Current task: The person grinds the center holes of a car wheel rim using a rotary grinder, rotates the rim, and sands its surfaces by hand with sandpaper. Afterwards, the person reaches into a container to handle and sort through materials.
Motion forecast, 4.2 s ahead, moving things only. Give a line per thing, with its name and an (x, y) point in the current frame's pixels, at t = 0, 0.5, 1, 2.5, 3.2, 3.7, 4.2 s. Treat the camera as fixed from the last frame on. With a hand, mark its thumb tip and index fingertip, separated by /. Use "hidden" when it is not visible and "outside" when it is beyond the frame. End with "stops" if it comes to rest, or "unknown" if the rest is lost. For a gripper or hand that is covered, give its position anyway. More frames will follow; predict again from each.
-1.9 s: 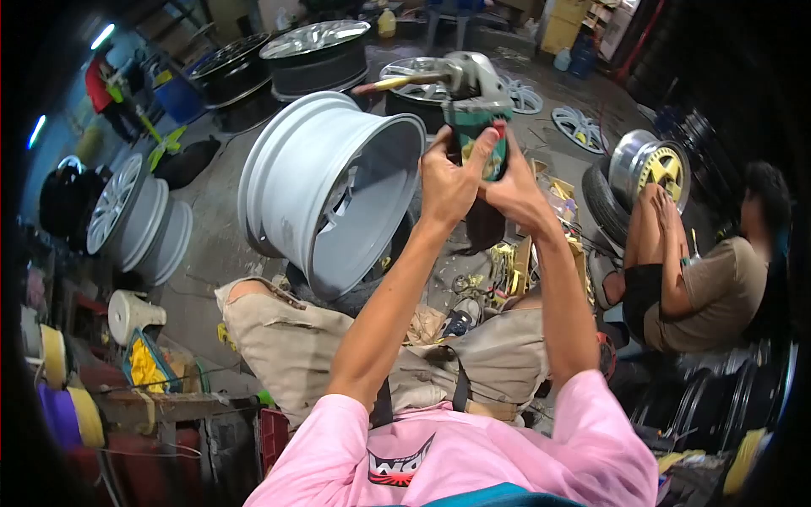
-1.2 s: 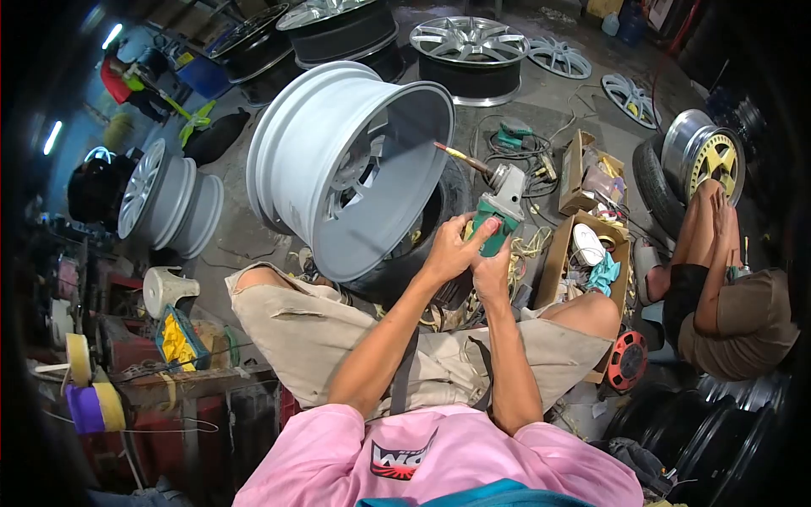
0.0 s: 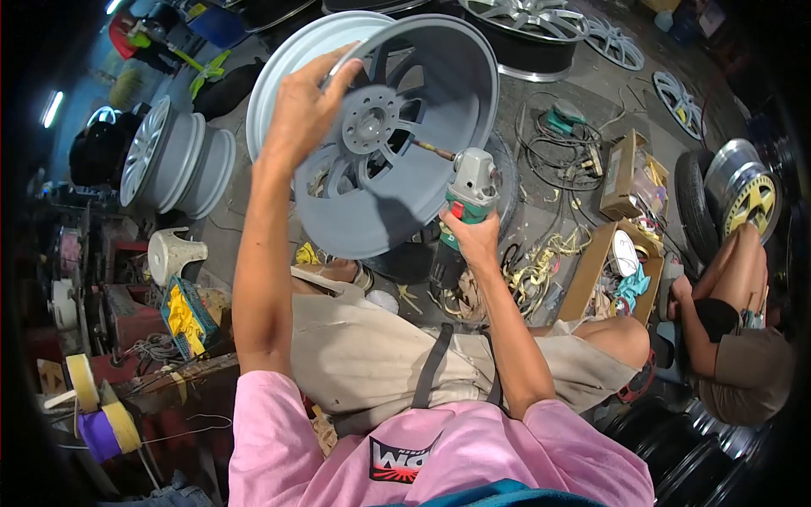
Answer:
green rotary grinder: (464, 214) (427, 164) (420, 163) (420, 179) (408, 180) (412, 180) (406, 185)
gray primed wheel rim: (378, 132) (365, 124) stops
left hand: (362, 66)/(355, 45) (292, 76)/(288, 49) (296, 78)/(297, 48) (295, 80)/(291, 48) stops
right hand: (444, 209)/(460, 196) (410, 161)/(424, 150) (403, 157)/(424, 144) (402, 182)/(421, 167) (391, 184)/(412, 166) (393, 183)/(415, 166) (388, 192)/(410, 170)

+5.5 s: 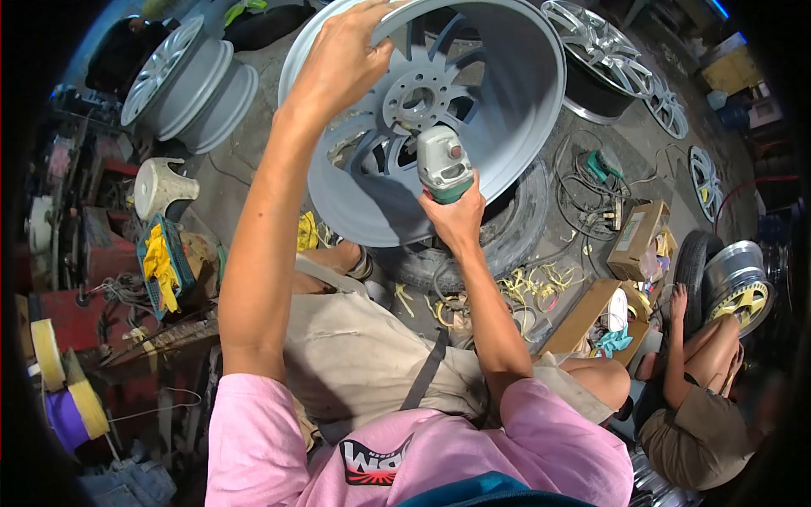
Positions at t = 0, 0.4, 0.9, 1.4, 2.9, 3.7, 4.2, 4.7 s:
green rotary grinder: (446, 183) (456, 170) (456, 160) (449, 153) (471, 147) (476, 175) (456, 186) (447, 194)
right hand: (426, 190)/(454, 176) (432, 176)/(460, 158) (433, 163)/(462, 147) (426, 158)/(458, 144) (450, 144)/(480, 134) (455, 172)/(483, 158) (453, 170)/(451, 171) (447, 175)/(440, 177)

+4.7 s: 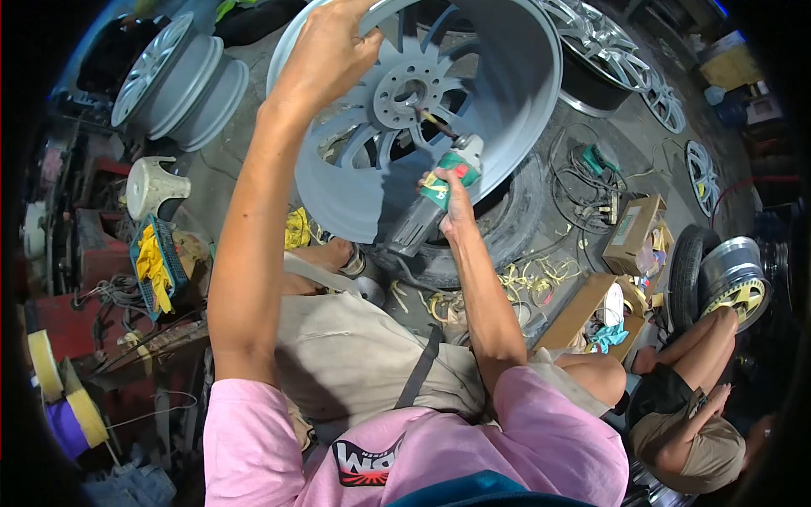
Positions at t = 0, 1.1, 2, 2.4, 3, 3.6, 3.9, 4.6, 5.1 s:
green rotary grinder: (440, 189) (442, 165) (430, 146) (470, 150) (452, 177) (439, 191) (450, 201) (564, 268) (561, 254)
gray primed wheel rim: (416, 106) (408, 104) (391, 114) (392, 112) (397, 108) (403, 108) (417, 110) (439, 109) (451, 108)
left hand: (372, 35)/outside (372, 31)/outside (366, 36)/(392, 2) (372, 35)/(401, 3) (369, 34)/(398, 0) (371, 35)/outside (368, 27)/outside (350, 25)/(356, 1) (367, 24)/(361, 5)
right hand: (440, 170)/(433, 171) (426, 175)/(454, 157) (428, 165)/(449, 139) (453, 140)/(466, 130) (450, 156)/(445, 158) (440, 168)/(434, 170) (446, 181)/(441, 183) (585, 258)/(568, 251) (576, 242)/(566, 240)

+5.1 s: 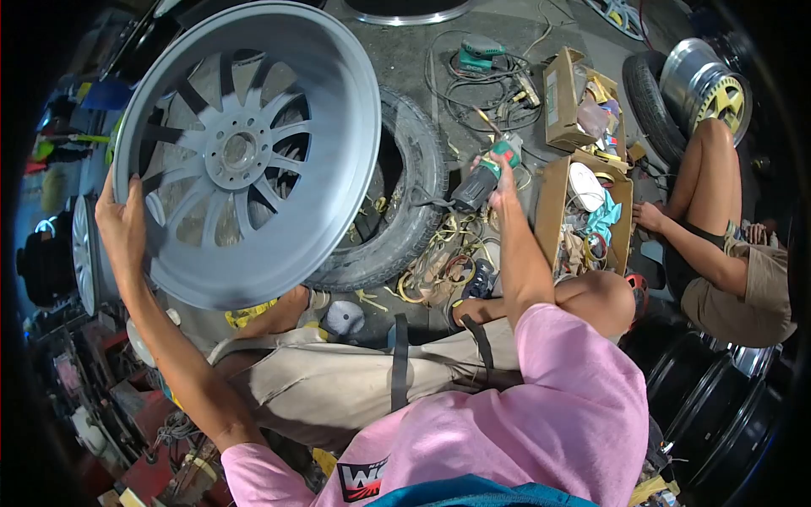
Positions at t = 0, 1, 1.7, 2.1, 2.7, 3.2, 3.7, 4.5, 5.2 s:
green rotary grinder: (488, 174) (503, 162) (494, 172) stops
gray primed wheel rim: (246, 152) (246, 170) (271, 304) (214, 295) (226, 268) (211, 220) (191, 232) (188, 232) (175, 231)
piece of sandpaper: hidden hidden hidden hidden hidden hidden (350, 177) (259, 275) (222, 258)
left hand: (133, 175)/(125, 160) (138, 173)/(125, 161) (239, 252)/(214, 208) (223, 278)/(183, 231) (191, 243)/(174, 197) (120, 202)/(111, 177) (121, 207)/(109, 189) (132, 211)/(124, 192) (132, 216)/(124, 196)
right hand: (495, 152)/(486, 156) (497, 158)/(521, 149) (522, 221)/(530, 220) (523, 235)/(525, 227) (517, 241)/(522, 242) (508, 200)/(512, 191) (366, 193)/(342, 183) (266, 278)/(261, 266) (207, 252)/(210, 246)

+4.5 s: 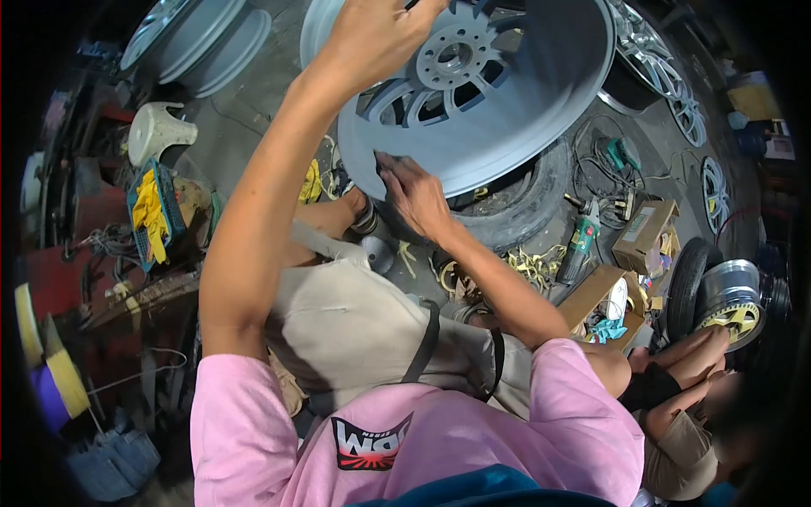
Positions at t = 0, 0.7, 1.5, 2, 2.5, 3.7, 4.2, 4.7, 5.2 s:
gray primed wheel rim: (463, 74) (482, 64) (466, 61) (476, 61) (503, 88) (459, 103) (442, 103) (464, 97) (477, 105)
piece of sandpaper: (387, 164) (368, 117) (514, 113) (387, 146) (439, 212) (444, 209) (437, 214) (421, 221) (519, 207)
left hand: outside outside (408, 10)/outside (484, 22)/outside (543, 147)/(557, 102) (328, 89)/(339, 97) (321, 89)/(333, 93) (328, 85)/(345, 93) (347, 48)/(335, 50)
right hand: (394, 173)/(393, 158) (368, 98)/(359, 96) (526, 132)/(511, 111) (385, 121)/(367, 114) (457, 192)/(421, 178) (445, 218)/(447, 206) (437, 228)/(421, 212) (422, 238)/(408, 231) (550, 199)/(507, 180)

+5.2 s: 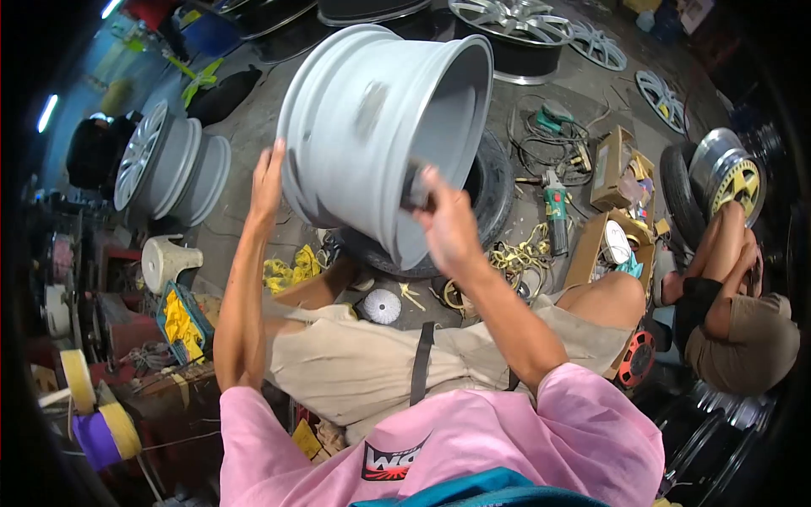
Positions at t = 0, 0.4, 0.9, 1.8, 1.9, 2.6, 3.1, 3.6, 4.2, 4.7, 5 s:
piece of sandpaper: (417, 186) (380, 232) (354, 208) (430, 166) (447, 111) (396, 222) (373, 223) (421, 152) (449, 173) (403, 175) (434, 156)
left hand: (278, 144)/(276, 149) (273, 126)/(279, 133) (268, 121)/(282, 126) (268, 123)/(280, 135) (268, 121)/(282, 139) (264, 127)/(282, 146) (270, 121)/(287, 140) (269, 124)/(283, 143) (270, 121)/(283, 144) (276, 127)/(285, 142) (277, 167)/(285, 173)
right hand: (432, 168)/(401, 174) (386, 231)/(376, 229) (353, 217)/(343, 224) (439, 181)/(421, 171) (462, 134)/(443, 125) (412, 224)/(395, 214) (381, 224)/(370, 214) (419, 178)/(408, 161) (454, 191)/(445, 178) (406, 162)/(391, 175) (453, 150)/(431, 150)

